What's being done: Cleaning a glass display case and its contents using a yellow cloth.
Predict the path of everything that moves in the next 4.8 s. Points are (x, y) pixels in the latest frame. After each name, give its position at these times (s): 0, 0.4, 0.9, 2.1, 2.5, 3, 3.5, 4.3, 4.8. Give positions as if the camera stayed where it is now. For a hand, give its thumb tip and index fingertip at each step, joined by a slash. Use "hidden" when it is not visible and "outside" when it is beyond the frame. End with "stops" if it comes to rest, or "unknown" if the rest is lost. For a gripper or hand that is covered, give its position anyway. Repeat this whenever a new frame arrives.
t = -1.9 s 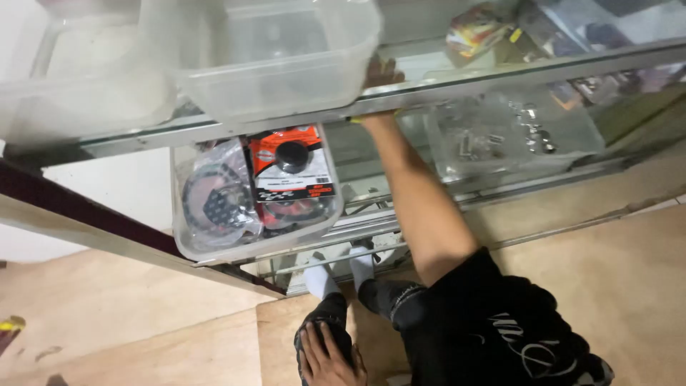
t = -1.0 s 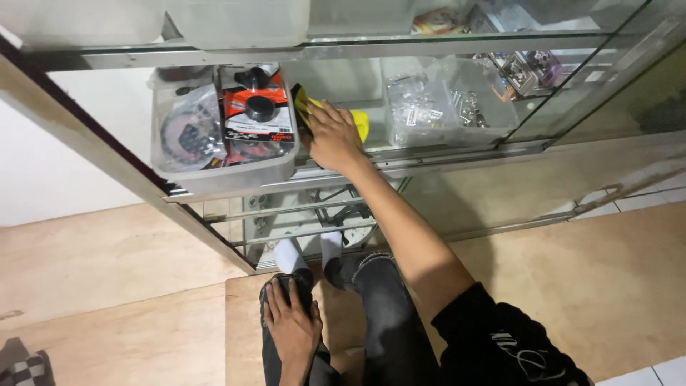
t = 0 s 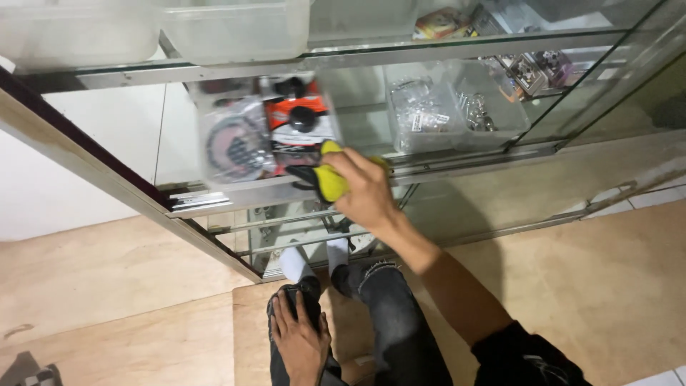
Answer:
yellow cloth with dark trim: (327, 177) (391, 166) (403, 181) (362, 114) (327, 187) (327, 181) (377, 253) (211, 155) (178, 118)
large clear tub of packaged parts: (268, 134) (334, 127) (348, 126) (328, 132) (334, 115) (335, 118) (336, 124) stops
left hand: (321, 314)/(295, 291) (324, 317)/(298, 294) (302, 173)/(307, 151) (299, 169)/(298, 166) (296, 165)/(298, 161) (298, 169)/(302, 164) (300, 243)/(272, 207) (257, 160)/(241, 141) (246, 107)/(236, 91)
right hand: (336, 176)/(326, 161) (391, 175)/(393, 152) (372, 186)/(406, 176) (391, 131)/(352, 110) (338, 218)/(335, 186) (341, 213)/(332, 188) (411, 248)/(400, 234) (330, 285)/(322, 291) (338, 321)/(334, 314)

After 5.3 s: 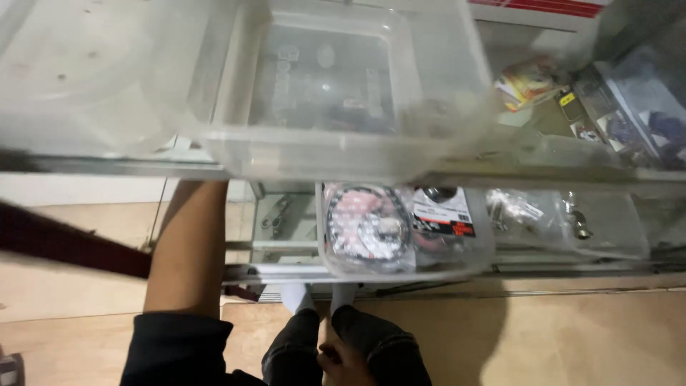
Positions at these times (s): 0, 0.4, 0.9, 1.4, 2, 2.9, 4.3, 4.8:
yellow cloth with dark trim: (207, 136) (218, 149) (238, 234) (197, 217) (219, 236) hidden (269, 143) (263, 124)
left hand: (281, 122)/(270, 101) (266, 160)/(250, 133) (279, 262)/(266, 220) (259, 238)/(242, 215) outside/(295, 354) (316, 385)/(306, 367) (316, 383)/(297, 354) (324, 385)/(303, 354)

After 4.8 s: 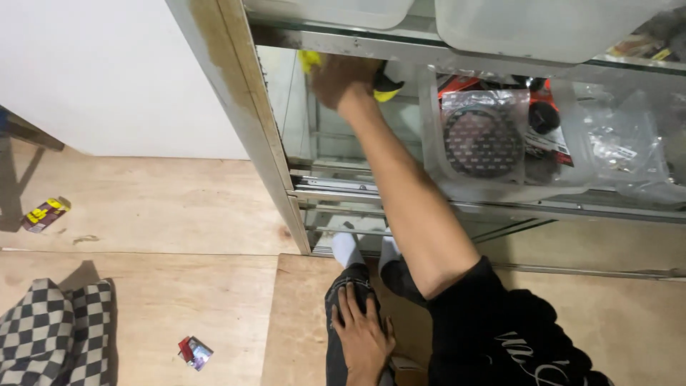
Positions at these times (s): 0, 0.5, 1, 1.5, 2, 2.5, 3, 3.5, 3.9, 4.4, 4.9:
yellow cloth with dark trim: (348, 75) (318, 128) (355, 164) (413, 207) (504, 225) (569, 217) (536, 199) (415, 178) (405, 179) (541, 216) (575, 189)
large clear tub of packaged parts: (504, 131) (504, 131) (504, 131) (504, 131) (504, 131) (504, 131) (484, 122) (365, 100) (358, 102) (372, 111) (372, 111)
small clear tub of bagged hardware: (622, 142) (622, 142) (622, 142) (622, 142) (622, 142) (622, 142) (622, 142) (622, 142) (622, 142) (622, 142) (601, 123)
left hand: (387, 319)/(367, 292) (381, 316)/(361, 288) (376, 313)/(358, 290) (373, 313)/(355, 290) (373, 314)/(356, 291) (374, 260)/(362, 239) (410, 141)/(391, 117) (324, 143)/(297, 140) (324, 146)/(294, 148) (487, 220)/(470, 185) (524, 242)/(525, 207)
right hand: (314, 67)/(330, 51) (292, 154)/(295, 142) (332, 192)/(333, 164) (396, 228)/(394, 202) (477, 239)/(493, 209) (594, 189)/(595, 183) (541, 154)/(537, 152) (418, 132)/(423, 122) (404, 132)/(412, 122) (535, 194)/(560, 168) (571, 164)/(592, 154)

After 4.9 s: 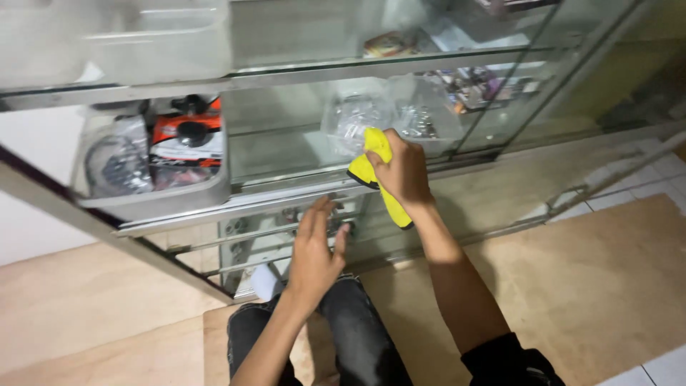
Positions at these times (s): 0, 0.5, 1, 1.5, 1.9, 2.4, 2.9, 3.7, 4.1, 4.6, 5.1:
yellow cloth with dark trim: (377, 172) (305, 197) (429, 179) (365, 166) (333, 180) (271, 340) (255, 357) (281, 274) (273, 252) (257, 306) (303, 256)
small clear tub of bagged hardware: (357, 118) (263, 141) stops
small clear tub of metal bolts: (423, 116) (423, 116) (424, 117) (364, 125) (333, 134) (328, 132) stops
left hand: (343, 226)/(330, 198) (277, 219)/(246, 185) (293, 230)/(274, 202) (288, 295)/(270, 273) (267, 324)/(247, 303) (252, 345)/(280, 313) (212, 349)/(238, 318) (251, 316)/(232, 294) (219, 293)/(198, 281) (134, 275)/(80, 226) (287, 357)/(279, 310)
right hand: (366, 153)/(378, 141) (289, 180)/(295, 164) (417, 162)/(428, 135) (370, 165)/(372, 146) (336, 179)/(338, 156) (279, 368)/(284, 322) outside/(258, 344) (314, 264)/(307, 246) (317, 242)/(312, 228) (344, 232)/(342, 231) (323, 192)/(307, 189)

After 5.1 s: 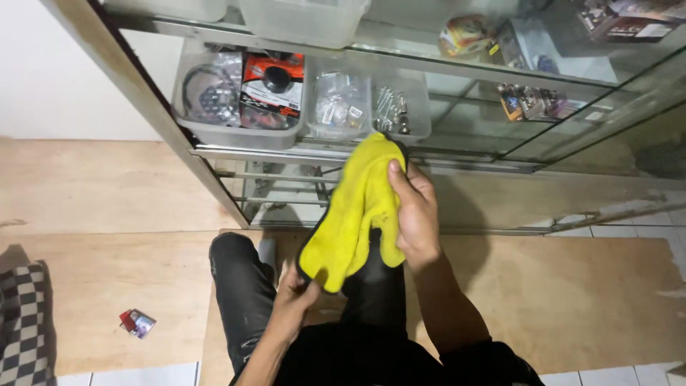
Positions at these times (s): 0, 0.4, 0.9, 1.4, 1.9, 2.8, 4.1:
yellow cloth with dark trim: (354, 212) (319, 241) (321, 233) (318, 219) (351, 261) (287, 224) (356, 233)
left hand: (317, 289)/(313, 251) (235, 248)/(214, 218) (234, 258)/(223, 227) (204, 237)/(205, 237) (326, 222)/(326, 213) (280, 236)/(285, 230) (334, 251)/(328, 226)
right hand: (393, 164)/(378, 157) (388, 197)/(381, 194) (393, 207)/(399, 174) (397, 199)/(395, 191) (328, 210)/(332, 175) (335, 218)/(326, 205) (394, 248)/(376, 182)

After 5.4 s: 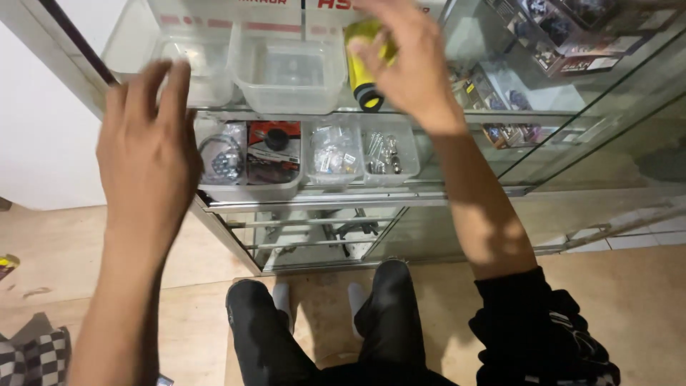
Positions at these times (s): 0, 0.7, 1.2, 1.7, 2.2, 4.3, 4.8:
yellow cloth with dark trim: (366, 64) (392, 74) (392, 74) (392, 74) (392, 74) (292, 66) (280, 75)
empty clear rectangular tub: (287, 66) (404, 141) (463, 179) (437, 165) (444, 172) (444, 172) hidden
empty clear wide tub: (171, 54) (218, 92) (256, 196) (218, 220) hidden (190, 53) (190, 53)
left hand: (187, 111)/(188, 64) (179, 133)/(192, 121) (224, 283)/(242, 262) (196, 302)/(215, 278) unknown
right hand: (363, 29)/outside (496, 168)/(501, 166) (498, 211)/(498, 210) (478, 195)/(472, 188) (442, 292)/(444, 263) (308, 92)/(291, 45) (282, 100)/(261, 63)

